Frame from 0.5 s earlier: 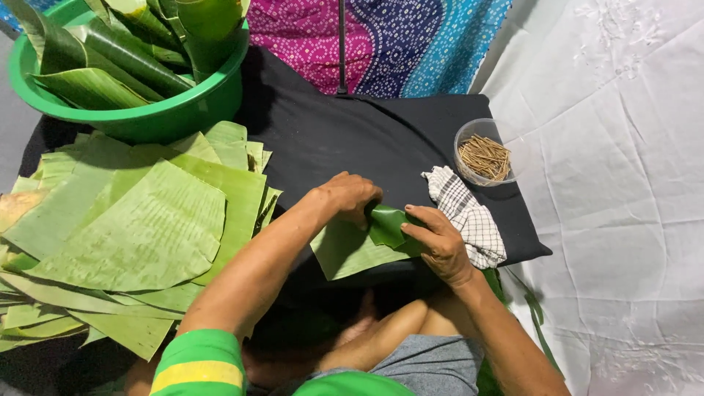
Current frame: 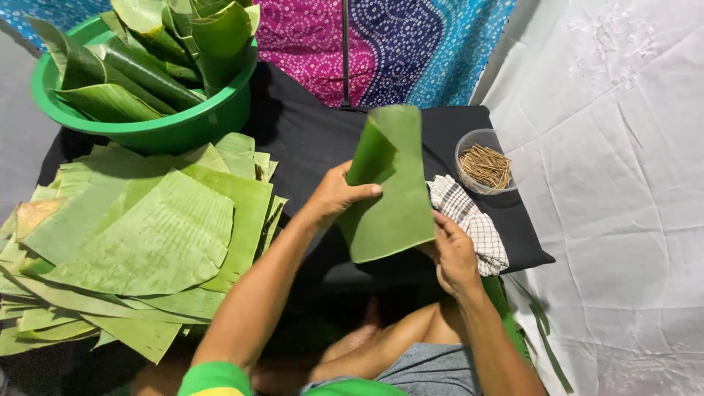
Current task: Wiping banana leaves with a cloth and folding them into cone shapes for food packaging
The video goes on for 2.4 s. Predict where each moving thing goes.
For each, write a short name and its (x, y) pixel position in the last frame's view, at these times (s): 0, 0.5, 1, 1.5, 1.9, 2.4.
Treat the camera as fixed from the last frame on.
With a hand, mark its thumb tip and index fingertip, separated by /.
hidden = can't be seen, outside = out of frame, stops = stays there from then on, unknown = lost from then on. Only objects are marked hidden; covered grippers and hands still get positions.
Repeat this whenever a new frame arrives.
green banana leaf piece: (389, 187) (384, 200) (368, 188) (395, 192) (373, 215) (388, 223)
left hand: (384, 193)/(376, 174) (379, 199)/(363, 195) (375, 209)/(345, 180) (370, 220)/(384, 205) (360, 217)/(333, 167) (360, 228)/(363, 179)
right hand: (429, 227)/(428, 211) (391, 236)/(402, 227) (385, 240)/(389, 205) (378, 231)/(392, 214) (386, 248)/(388, 227) (404, 239)/(404, 224)

